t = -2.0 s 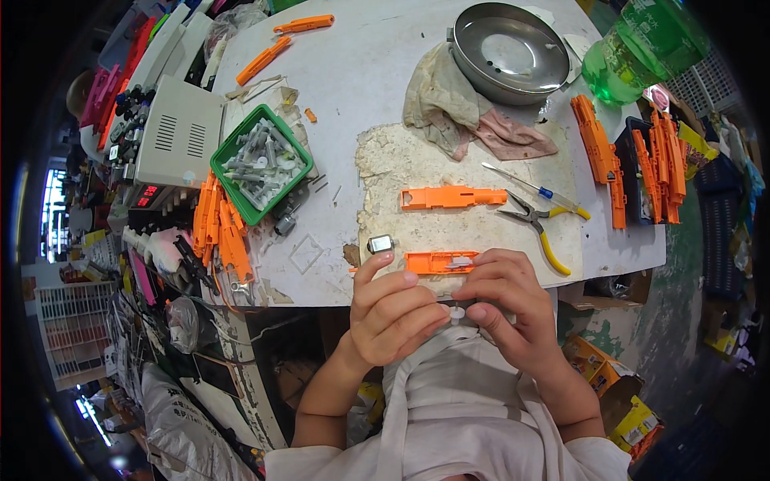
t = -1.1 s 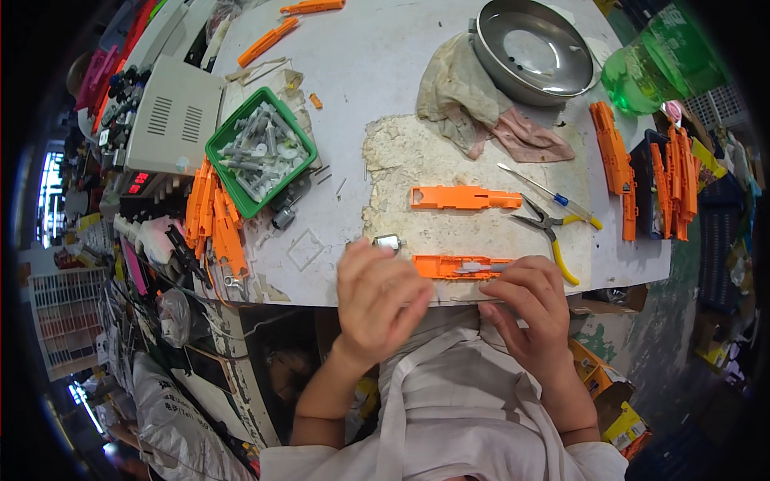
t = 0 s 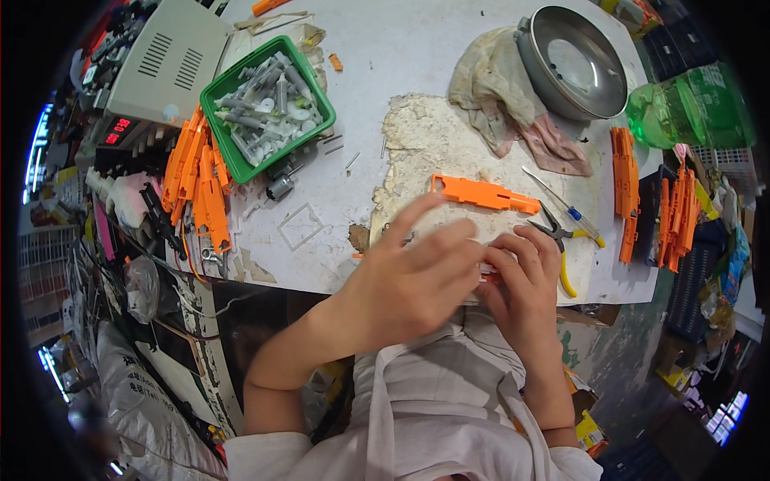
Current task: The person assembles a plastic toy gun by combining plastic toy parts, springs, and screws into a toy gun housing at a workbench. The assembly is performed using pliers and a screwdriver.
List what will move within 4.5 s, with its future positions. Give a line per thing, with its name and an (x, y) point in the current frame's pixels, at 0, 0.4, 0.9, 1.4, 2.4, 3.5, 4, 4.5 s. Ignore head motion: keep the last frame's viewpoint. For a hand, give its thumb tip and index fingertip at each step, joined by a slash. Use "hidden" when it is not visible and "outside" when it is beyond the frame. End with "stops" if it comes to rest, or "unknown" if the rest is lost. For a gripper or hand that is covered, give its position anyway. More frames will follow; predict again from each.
open orange housing half: (490, 275) (476, 264) stops
round white plastic gear: hidden (482, 308) (508, 339) (518, 340) (487, 339) (489, 351) (480, 362) hidden
left hand: (458, 287)/(463, 276) (467, 315)/(454, 308) (495, 361)/(485, 338) (493, 377)/(506, 342) (490, 361)/(484, 329) (484, 362)/(482, 339) (470, 368)/(471, 354) (446, 302)/(446, 298)
right hand: (474, 285)/(486, 254) (483, 310)/(491, 287) (497, 345)/(500, 333) (503, 342)/(509, 331) (483, 357)/(489, 346) (490, 356)/(493, 349) (485, 358)/(487, 348) (530, 278)/(533, 259)

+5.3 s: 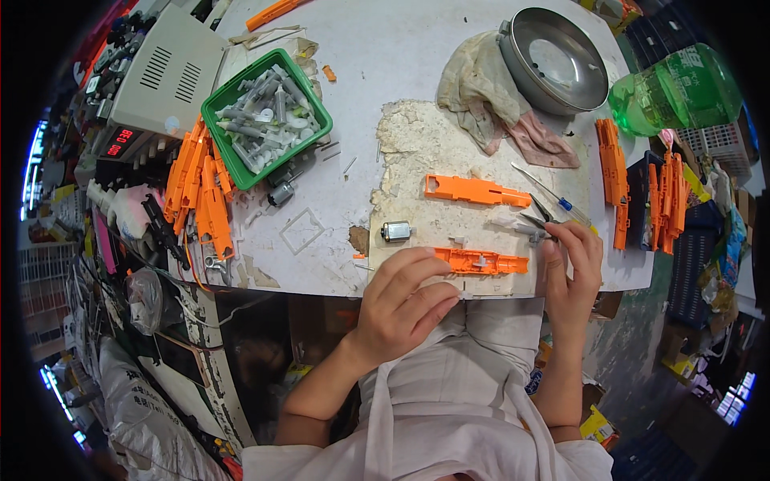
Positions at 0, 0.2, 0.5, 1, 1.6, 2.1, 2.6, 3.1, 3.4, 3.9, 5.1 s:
open orange housing half: (474, 261) (474, 261) (475, 262) (483, 266) (485, 263) (481, 264) (485, 267) (481, 264) (468, 265) (464, 267) (476, 293)
left hand: (449, 299)/(448, 290) (445, 286)/(446, 273) (448, 277)/(454, 257) (461, 274)/(465, 260) (462, 280)/(463, 264) (457, 284)/(461, 265) (462, 283)/(462, 268) (456, 292)/(461, 269) (448, 299)/(462, 271) (450, 298)/(464, 274) (460, 318)/(474, 303)
right hand: (546, 245)/(550, 232) (515, 268)/(524, 249) (468, 283)/(482, 250) (470, 281)/(482, 246) (473, 279)/(484, 246) (467, 281)/(481, 248) (473, 282)/(482, 247) (475, 280)/(483, 248) (475, 279)/(481, 251) (477, 282)/(481, 257) (524, 329)/(515, 313)

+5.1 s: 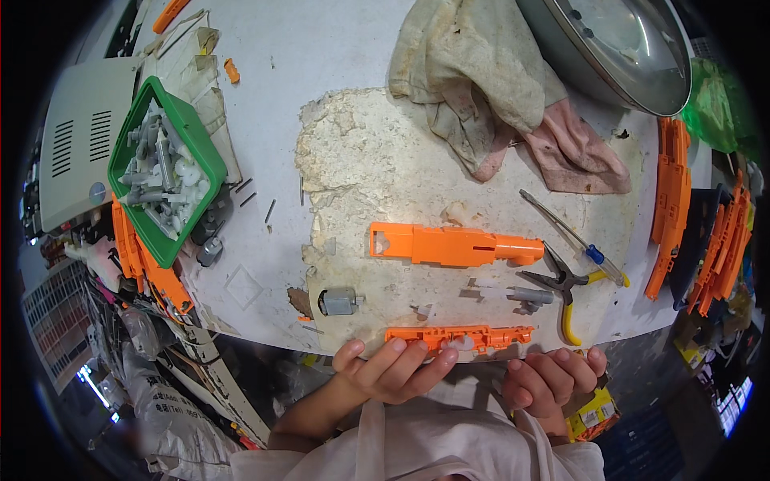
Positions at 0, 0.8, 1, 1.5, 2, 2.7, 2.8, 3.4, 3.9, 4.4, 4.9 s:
small white gear with axle: (422, 311) (422, 311) (422, 311) (498, 392) (567, 462) (702, 293) (717, 246) hidden hidden hidden (535, 361)
left hand: (439, 358)/(453, 353) (436, 365)/(435, 358) (415, 347)/(419, 340) (438, 332)/(439, 321) (540, 461)/(539, 445) (409, 356)/(402, 346) (375, 330)/(371, 319) (350, 237)/(351, 222) (493, 356)/(495, 321) (430, 404)/(428, 376) (187, 222)/(180, 214)
right hand: (503, 397)/(502, 367) (507, 389)/(505, 365) (509, 378)/(507, 359) (504, 361)/(514, 347) (535, 455)/(564, 436) (683, 290)/(699, 285) (700, 248)/(715, 244) (722, 323)/(749, 314) (513, 376)/(534, 391) (446, 398)/(465, 387) (546, 341)/(562, 335)

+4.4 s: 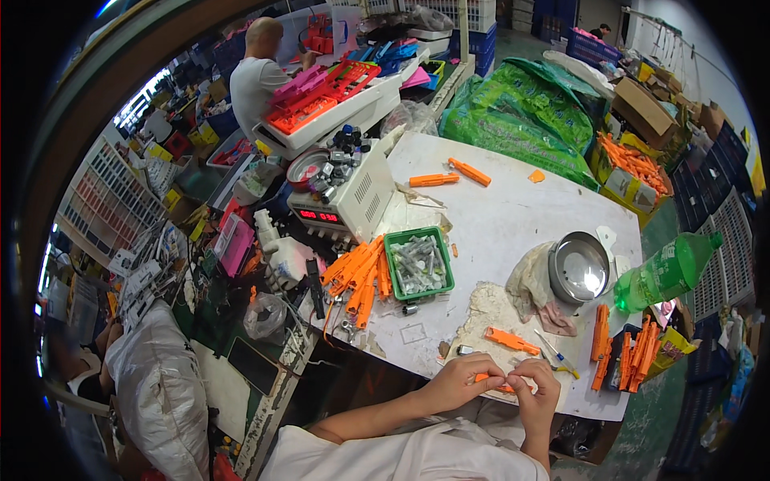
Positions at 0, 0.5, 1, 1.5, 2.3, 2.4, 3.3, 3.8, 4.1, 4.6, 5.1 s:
small white gear with axle: hidden (537, 361) hidden hidden (515, 386) (512, 395) (512, 394) (516, 391) (515, 390) (512, 384) (493, 381)
left hand: (498, 384)/(496, 378) (405, 289)/(403, 283) (411, 288)/(410, 286) (424, 284)/(420, 284) (497, 389)/(508, 380) (499, 395)/(510, 386) (504, 396)/(510, 383) (504, 393)/(511, 383) (502, 392)/(509, 382) (495, 385)/(500, 374) (475, 400)/(485, 385)
right hand: (506, 378)/(512, 376) (539, 364)/(545, 365) (547, 370)/(552, 371) (542, 368)/(547, 368) (524, 373)/(514, 375) (524, 378)/(514, 380) (512, 397)/(511, 383) (513, 393)/(519, 379) (514, 391)/(517, 380) (512, 387)/(519, 380) (495, 384)/(500, 378)

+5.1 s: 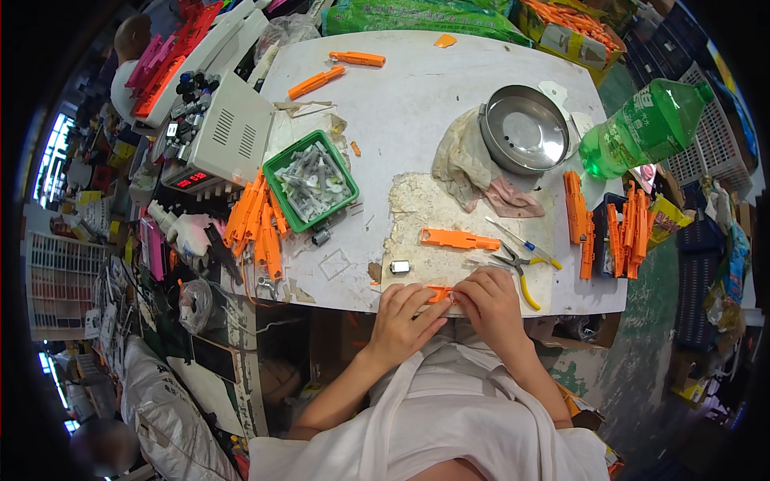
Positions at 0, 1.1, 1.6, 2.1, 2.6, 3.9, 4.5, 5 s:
open orange housing half: (445, 293) (465, 296) (465, 296) (470, 296) stops
gray and white plunger rod: (485, 262) (490, 264) (495, 272) (494, 297) (489, 298) (482, 298) stops
left hand: (440, 321)/(445, 302) (442, 317)/(449, 296) (440, 319)/(443, 292) (453, 325)/(463, 303) stops
right hand: (458, 298)/(460, 290) (502, 278)/(505, 269) (504, 279)/(507, 269) (510, 304)/(513, 298) (506, 302)/(507, 296) (498, 304)/(505, 293) (495, 312)/(495, 297) (493, 314)/(492, 297)

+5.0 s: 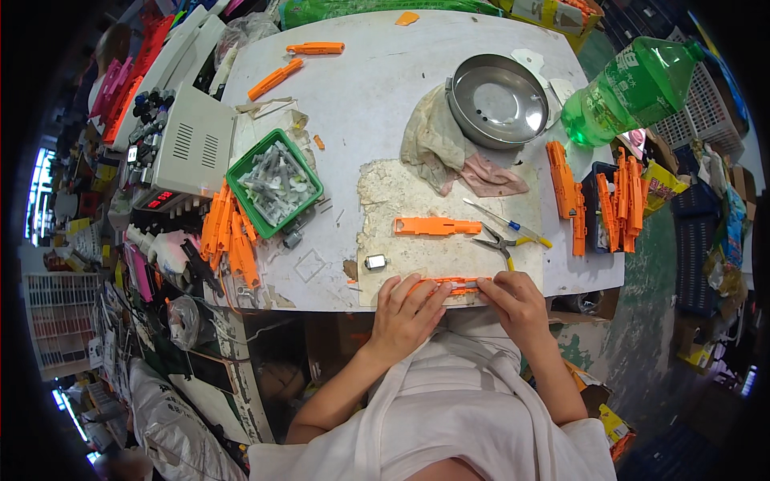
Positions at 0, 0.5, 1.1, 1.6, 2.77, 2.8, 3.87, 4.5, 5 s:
open orange housing half: (457, 286) (458, 286) (458, 286) (445, 284) (449, 284) (449, 284) (450, 276) (436, 291) (445, 288)
orange housing cover: (437, 226) (437, 226) (437, 226) (437, 226) (437, 226) (437, 226) (434, 218) (444, 282) (446, 281)
small silver motor: (375, 261) (375, 261) (375, 261) (376, 260) (420, 284) (419, 284) (419, 277) hidden hidden
right hand: (482, 300)/(479, 283) (482, 301)/(482, 283) (482, 291)/(482, 273) (455, 246)/(456, 225) (475, 299)/(476, 292) (475, 298)/(477, 291) (443, 230)/(435, 210) (463, 297)/(457, 273) (461, 295)/(455, 270)

